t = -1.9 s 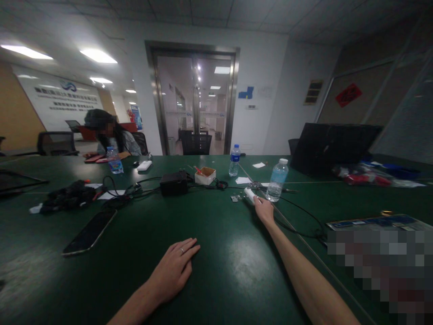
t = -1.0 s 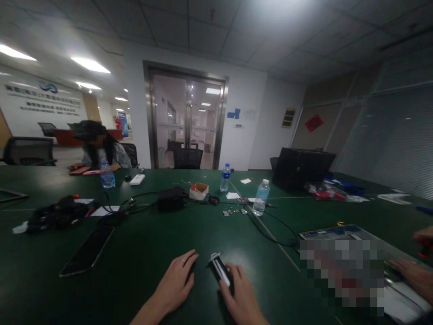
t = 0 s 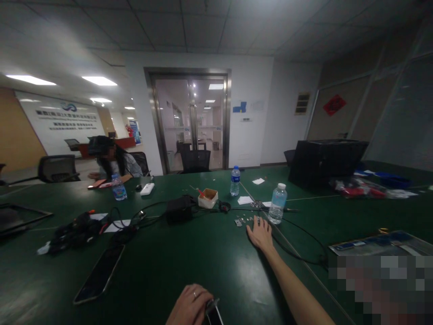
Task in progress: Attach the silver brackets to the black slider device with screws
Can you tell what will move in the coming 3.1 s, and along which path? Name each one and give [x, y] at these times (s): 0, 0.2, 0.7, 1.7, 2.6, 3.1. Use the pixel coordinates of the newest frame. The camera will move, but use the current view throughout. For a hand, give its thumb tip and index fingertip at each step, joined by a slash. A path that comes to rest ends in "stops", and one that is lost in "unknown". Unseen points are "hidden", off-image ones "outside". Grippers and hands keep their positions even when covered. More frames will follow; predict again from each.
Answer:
silver bracket: [250, 219] [252, 220] [246, 239] [232, 290] stops
right hand: [249, 226]/[256, 217] [252, 226]/[256, 218] [251, 227]/[253, 219] [245, 285]/[241, 261] [241, 220]/[244, 215] [232, 229]/[232, 221]

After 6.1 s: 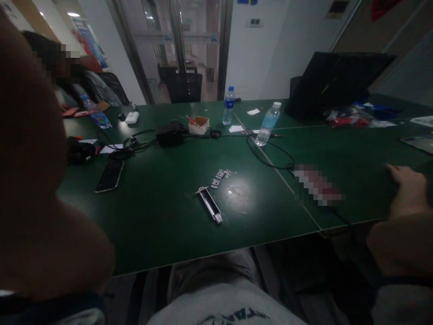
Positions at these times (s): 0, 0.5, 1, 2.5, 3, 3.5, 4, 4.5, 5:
black slider device with silver frame: [210, 205] [210, 205] [210, 205] [210, 215] stops

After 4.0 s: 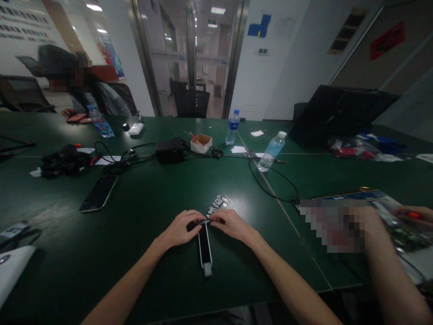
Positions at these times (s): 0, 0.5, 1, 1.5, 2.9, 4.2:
right hand: [212, 224]/[209, 223] [209, 225]/[208, 222] [211, 223]/[206, 222] [227, 206]/[223, 204] [215, 220]/[211, 222] [228, 207]/[225, 206]

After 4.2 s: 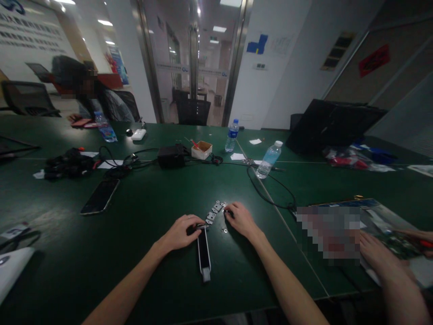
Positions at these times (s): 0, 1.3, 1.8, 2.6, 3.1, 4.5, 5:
right hand: [227, 213]/[225, 211] [215, 228]/[214, 228] [212, 229]/[211, 228] [211, 228]/[209, 226] [209, 229]/[207, 226] [227, 207]/[226, 207] [226, 208]/[227, 209]

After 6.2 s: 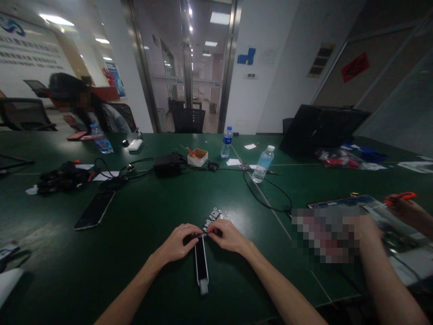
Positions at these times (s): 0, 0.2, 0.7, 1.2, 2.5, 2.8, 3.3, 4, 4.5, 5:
small silver screw: hidden hidden hidden hidden [227, 226] [228, 223] [227, 226] [226, 227] [219, 231] [208, 236]
right hand: [211, 235]/[207, 235] [209, 237]/[206, 236] [222, 218]/[220, 216] [227, 216]/[225, 217] [229, 219]/[230, 222] [230, 219]/[231, 220] [230, 220]/[231, 221] [229, 222]/[230, 223] [222, 227]/[222, 228] [212, 238]/[211, 238]

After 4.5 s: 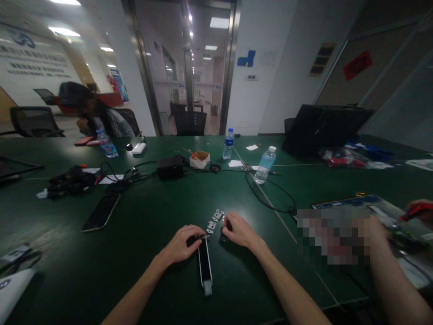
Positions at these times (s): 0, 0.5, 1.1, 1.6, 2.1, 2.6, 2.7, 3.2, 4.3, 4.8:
small silver screw: [222, 231] [212, 237] [210, 237] [208, 236] [207, 236] [207, 236] [207, 235] [207, 235] [207, 235] hidden
right hand: [225, 228]/[226, 228] [215, 238]/[215, 239] [214, 238]/[214, 239] [212, 237]/[214, 237] [211, 239]/[210, 237] [210, 239]/[209, 236] [211, 240]/[209, 236] [211, 238]/[210, 237] [210, 238]/[209, 237] [221, 223]/[219, 219]

